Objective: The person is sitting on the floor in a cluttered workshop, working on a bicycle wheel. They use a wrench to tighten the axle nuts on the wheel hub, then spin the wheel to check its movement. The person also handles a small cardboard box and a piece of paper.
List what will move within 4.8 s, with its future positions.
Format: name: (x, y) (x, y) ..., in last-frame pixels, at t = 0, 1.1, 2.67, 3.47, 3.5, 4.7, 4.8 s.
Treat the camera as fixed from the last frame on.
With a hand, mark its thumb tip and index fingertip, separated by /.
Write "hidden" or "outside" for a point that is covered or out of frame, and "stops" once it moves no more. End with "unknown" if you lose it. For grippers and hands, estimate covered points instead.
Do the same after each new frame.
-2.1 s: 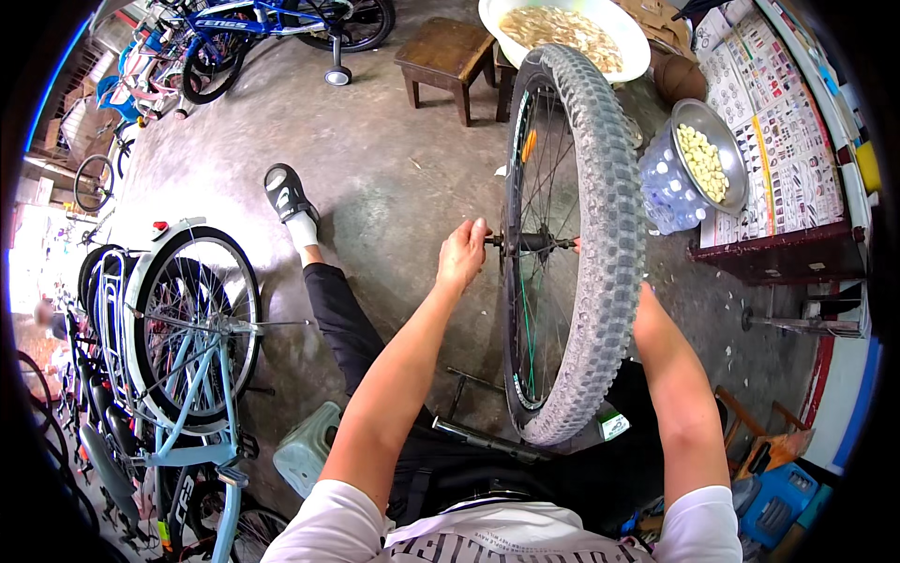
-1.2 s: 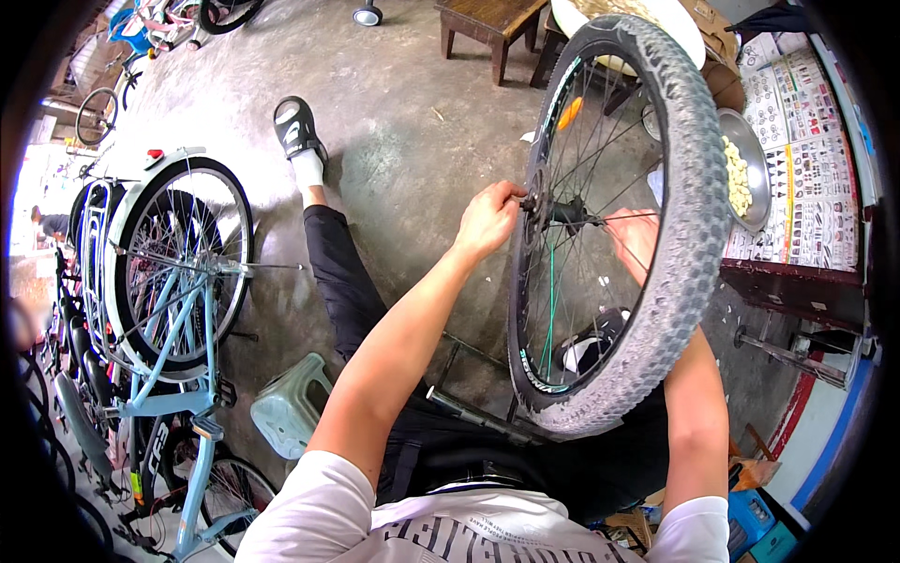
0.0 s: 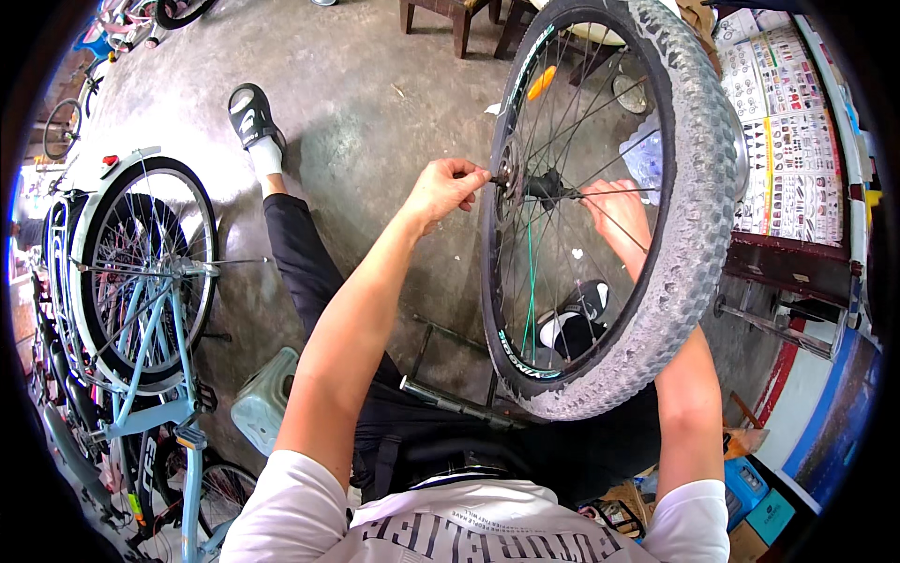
bicycle wheel with knobby tire: (602, 204) (615, 201) (594, 169) (597, 173) stops
small axle nut: (491, 177) (394, 226) stops
left hand: (487, 174)/(484, 179) (385, 235)/(379, 220) (521, 198)/(509, 204) (522, 203)/(509, 205) (522, 204)/(509, 203) (521, 198)/(511, 210) (523, 203)/(511, 200)
right hand: (585, 204)/(587, 200) (593, 206)/(590, 194) (746, 219)/(779, 170) (751, 225)/(784, 180) stops

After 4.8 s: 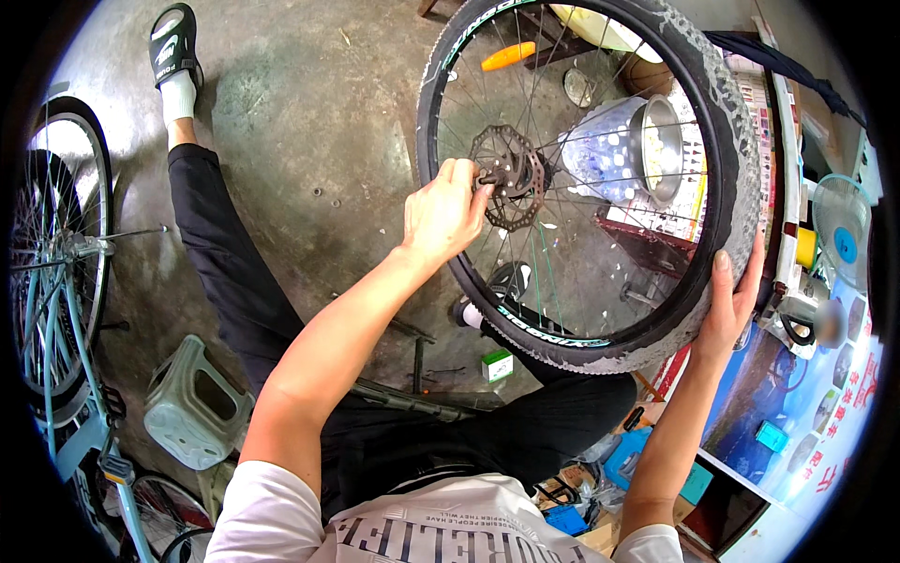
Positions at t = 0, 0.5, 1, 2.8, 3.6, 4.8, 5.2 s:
bicycle wheel with knobby tire: (584, 176) (582, 176) (583, 175) (568, 186) (540, 126) (585, 181) (598, 186)
adjustable wrench: hidden hidden hidden hidden (440, 438) (506, 343) (530, 298)
left hand: (484, 184)/(468, 178) (478, 191)/(467, 189) (471, 183)/(472, 209) (727, 148)/(728, 74) (713, 58)/outside (711, 135)/(718, 73) (722, 148)/(726, 85)
right hand: (722, 254)/(750, 223) (712, 255)/(750, 217) (710, 262)/(749, 224) (413, 437)/(415, 435) (440, 451)/(430, 441) (487, 339)/(478, 343) (513, 297)/(509, 295)

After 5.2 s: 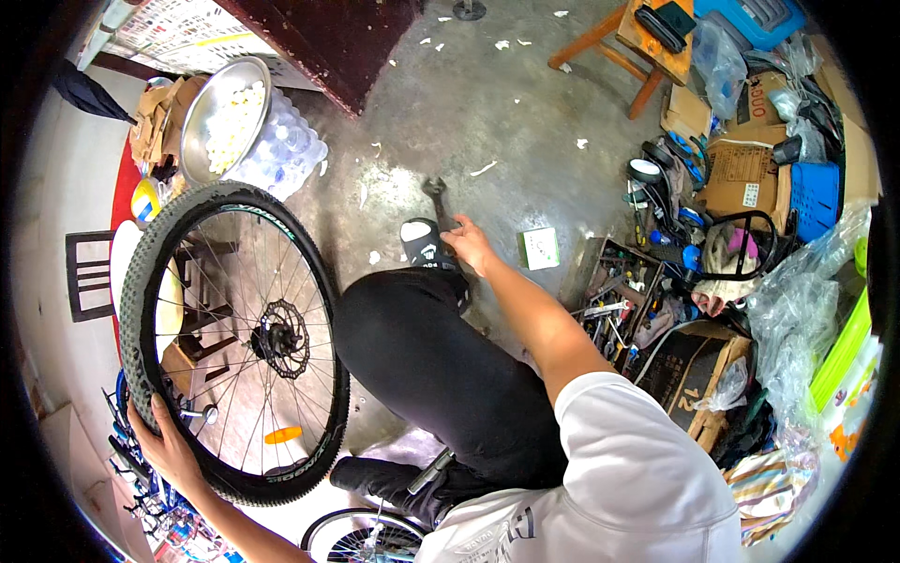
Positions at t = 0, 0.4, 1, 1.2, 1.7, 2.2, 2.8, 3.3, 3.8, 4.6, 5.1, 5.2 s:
bicycle wheel with knobby tire: (236, 342) (239, 339) (241, 340) (244, 338) (226, 354) (202, 406) (201, 370) (210, 353) (202, 421) (233, 458) (243, 466) (250, 467)
adjustable wrench: (442, 211) (443, 211) (443, 211) (443, 211) (443, 211) (443, 211) (443, 211) (459, 191) (312, 290) (337, 336) (350, 318) (350, 319)
silver combination wrench: hidden hidden hidden hidden (640, 312) (186, 368) (157, 447) (175, 479) (162, 423) (170, 444) (169, 439) (170, 436)
left hand: (148, 400)/(129, 395) (136, 386)/(111, 379) (134, 386)/(112, 380) (142, 383)/(118, 379) (145, 393)/(125, 389) (216, 415)/(135, 378) (135, 440)/(147, 433) (147, 475)/(142, 449) (145, 419)/(150, 408) (166, 447)/(167, 438) stops
right hand: (441, 235)/(450, 221) (552, 366)/(550, 360) (596, 342)/(604, 344) (607, 342)/(612, 345) (637, 324)/(642, 328) (175, 325)/(164, 321) (373, 180)/(382, 188) (448, 195)/(458, 183) (296, 262)/(297, 271) (309, 328)/(320, 326) (317, 317)/(334, 308) (316, 317)/(334, 308)

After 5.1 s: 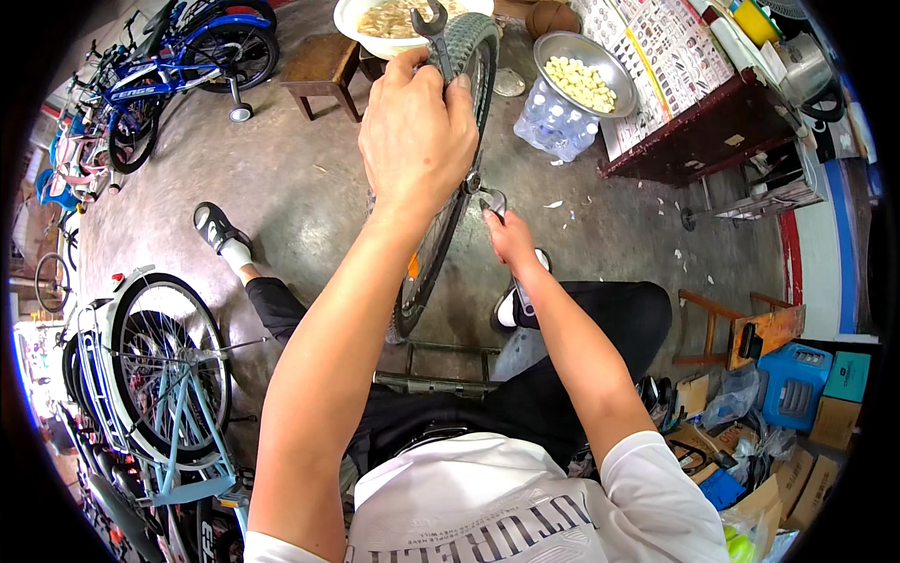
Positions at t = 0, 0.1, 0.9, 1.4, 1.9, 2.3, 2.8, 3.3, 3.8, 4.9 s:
bicycle wheel with knobby tire: (444, 197) (446, 207) (456, 197) (445, 227) (440, 244) (429, 196) (440, 197) (489, 203) (556, 193) (561, 196)
adjustable wrench: (508, 246) (504, 245) (494, 227) (498, 248) (497, 250) (512, 270) (513, 294) (535, 271) (555, 249) (545, 245)
silver combination wrench: (450, 87) (454, 91) (455, 89) (464, 85) (465, 84) (470, 82) (476, 81) (482, 79) hidden (452, 209)
left hand: (459, 82)/(435, 87) (463, 83)/(439, 88) (470, 85)/(443, 88) (484, 90)/(455, 93) (487, 90)/(458, 92) (491, 88)/(465, 98) (499, 86)/(477, 90) (491, 76)/(505, 95) (414, 228)/(409, 240) (450, 215)/(449, 214)
right hand: (487, 215)/(491, 226) (483, 213)/(488, 225) (477, 209)/(483, 214) (482, 224)/(480, 225) (485, 219)/(482, 225) (486, 216)/(486, 226) (487, 220)/(489, 223) (505, 217)/(506, 217) (549, 222)/(543, 219) (541, 221)/(537, 221)

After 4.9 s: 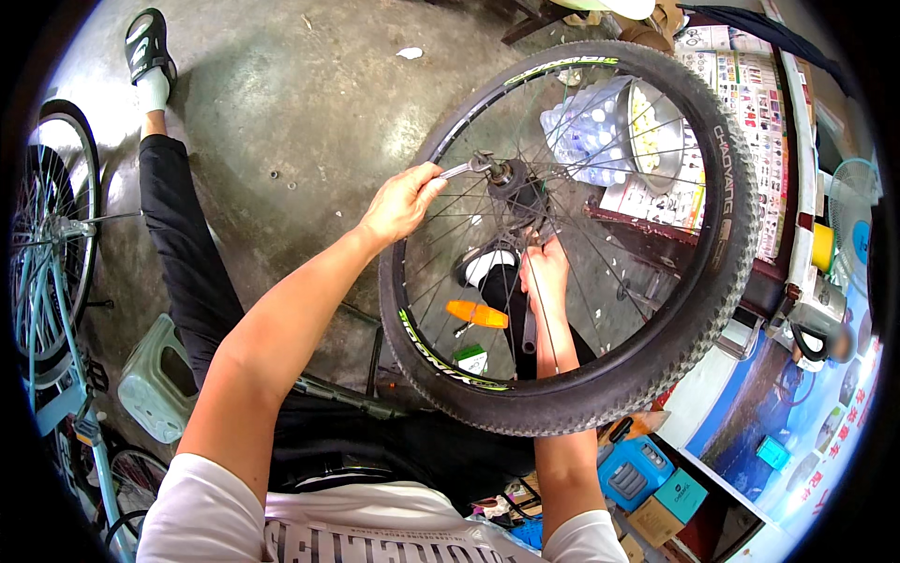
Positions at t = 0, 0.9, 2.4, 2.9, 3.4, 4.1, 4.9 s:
bicycle wheel with knobby tire: (567, 236) (567, 238) (568, 236) (571, 236) (571, 235) (560, 224) (433, 174)
adjustable wrench: (532, 289) (523, 293) (513, 295) (509, 294) (508, 284) (503, 282) (469, 239)
silver combination wrench: (447, 175) (458, 180) (430, 184) (420, 191) (409, 199) (339, 243) (341, 245)
left hand: (443, 183)/(439, 177) (454, 197)/(446, 197) (415, 170)/(400, 195) (567, 178)/(547, 150) (389, 197)/(384, 219) (327, 262)/(311, 259) (367, 139)/(376, 131)
right hand: (530, 245)/(526, 241) (526, 239)/(524, 231) (514, 234)/(509, 250) (513, 235)/(510, 239) (506, 230)/(509, 228) (510, 219)/(509, 225) (474, 211)/(478, 213)

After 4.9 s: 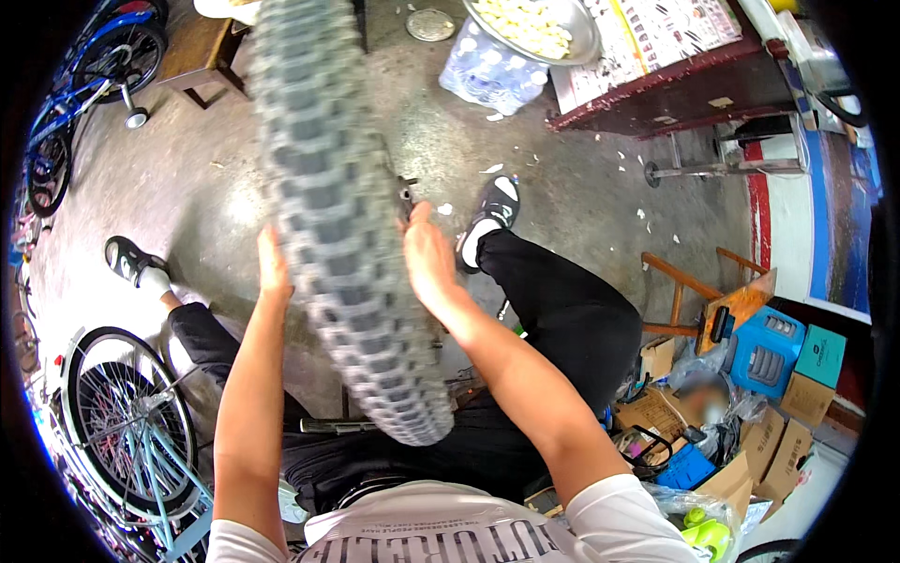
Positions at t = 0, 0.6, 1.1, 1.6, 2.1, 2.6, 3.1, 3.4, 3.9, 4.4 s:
bicycle wheel with knobby tire: (352, 211) (311, 212) (311, 212) (318, 210) (321, 207) (308, 206) (309, 206) (316, 205) (473, 180) (485, 170)
adjustable wrench: (418, 239) (403, 248) (403, 247) (404, 246) (406, 245) (400, 243) (401, 242) (406, 240) (446, 252) (460, 250)
left hand: (288, 223)/(295, 211) (297, 200)/(300, 224) (297, 199)/(302, 226) (294, 197)/(297, 224) (290, 201)/(299, 224) (287, 201)/(296, 224) (288, 199)/(296, 225) (295, 208)/(297, 217) (330, 200)/(326, 208) (341, 197)/(336, 203)
right hand: (397, 217)/(417, 212) (390, 228)/(410, 223) (390, 228)/(411, 222) (392, 226)/(412, 223) (392, 226)/(412, 224) (389, 227)/(410, 220) (389, 228)/(410, 221) (395, 222)/(415, 211) (425, 205)/(440, 203) (445, 202)/(447, 206)

